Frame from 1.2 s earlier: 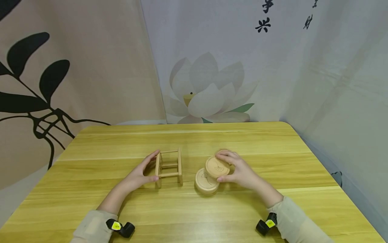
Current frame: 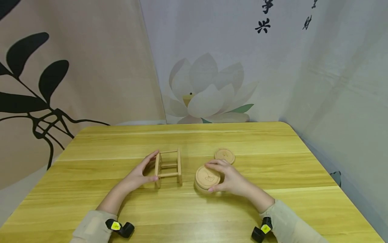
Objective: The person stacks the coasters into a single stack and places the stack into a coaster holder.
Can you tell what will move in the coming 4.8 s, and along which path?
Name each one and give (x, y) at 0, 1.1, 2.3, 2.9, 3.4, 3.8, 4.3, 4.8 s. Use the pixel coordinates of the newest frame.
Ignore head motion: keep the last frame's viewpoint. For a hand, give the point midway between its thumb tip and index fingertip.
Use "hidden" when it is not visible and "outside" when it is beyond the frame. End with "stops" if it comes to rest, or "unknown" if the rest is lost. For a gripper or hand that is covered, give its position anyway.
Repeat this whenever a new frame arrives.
right hand: (203, 177) (204, 178) (219, 158) stops

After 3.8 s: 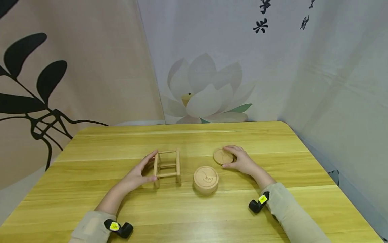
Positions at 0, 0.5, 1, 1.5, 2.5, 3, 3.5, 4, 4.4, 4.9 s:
round wooden coaster: (223, 156) (224, 157) (224, 157) (225, 156) (223, 155) (221, 157) (216, 161) (212, 166) (210, 169) (207, 173)
right hand: (219, 156) (219, 157) (220, 156) (220, 156) (218, 156) (216, 158) (213, 162) (208, 167) (206, 171) (203, 175)

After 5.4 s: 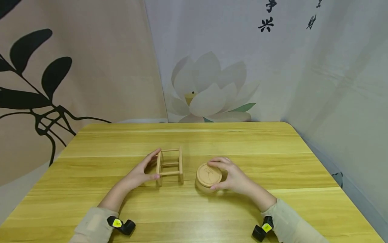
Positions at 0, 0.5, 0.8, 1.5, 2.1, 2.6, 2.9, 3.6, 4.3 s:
right hand: (205, 176) (204, 176) (205, 175) (210, 171) (217, 171) (218, 173) (218, 175) (215, 178) (212, 180)

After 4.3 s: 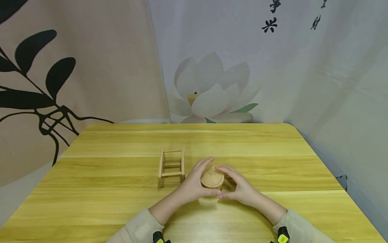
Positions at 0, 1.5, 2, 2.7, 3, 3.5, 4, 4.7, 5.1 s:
stack of wooden coasters: (212, 179) (212, 178) (211, 176) (213, 176) (213, 175) (212, 174) (213, 172) (220, 170) (223, 169)
left hand: (215, 174) (211, 174) (210, 174) (211, 173) (211, 172) (210, 170) (208, 165) (212, 163) (215, 163)
right hand: (213, 182) (210, 182) (210, 182) (211, 180) (212, 180) (214, 176) (216, 170) (217, 168) (217, 167)

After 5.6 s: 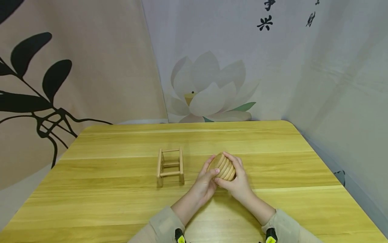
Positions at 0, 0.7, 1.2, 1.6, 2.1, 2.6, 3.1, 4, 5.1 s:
right hand: (215, 166) (216, 166) (216, 167) (215, 167) (216, 167) (215, 168) (215, 168) (214, 169) (206, 165)

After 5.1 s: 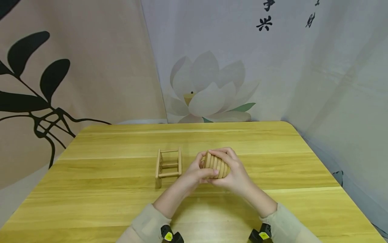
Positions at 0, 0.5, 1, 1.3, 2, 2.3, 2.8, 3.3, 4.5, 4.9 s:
stack of wooden coasters: (216, 165) (211, 160) (204, 153) (198, 150) (182, 148) (175, 149) (169, 150) (167, 151) (167, 155) (167, 156)
left hand: (212, 161) (206, 157) (199, 150) (193, 147) (177, 143) (171, 144) (165, 146) (163, 146) (163, 149) (163, 150)
right hand: (205, 166) (199, 161) (191, 154) (186, 152) (170, 149) (163, 150) (158, 151) (156, 151) (156, 156) (156, 157)

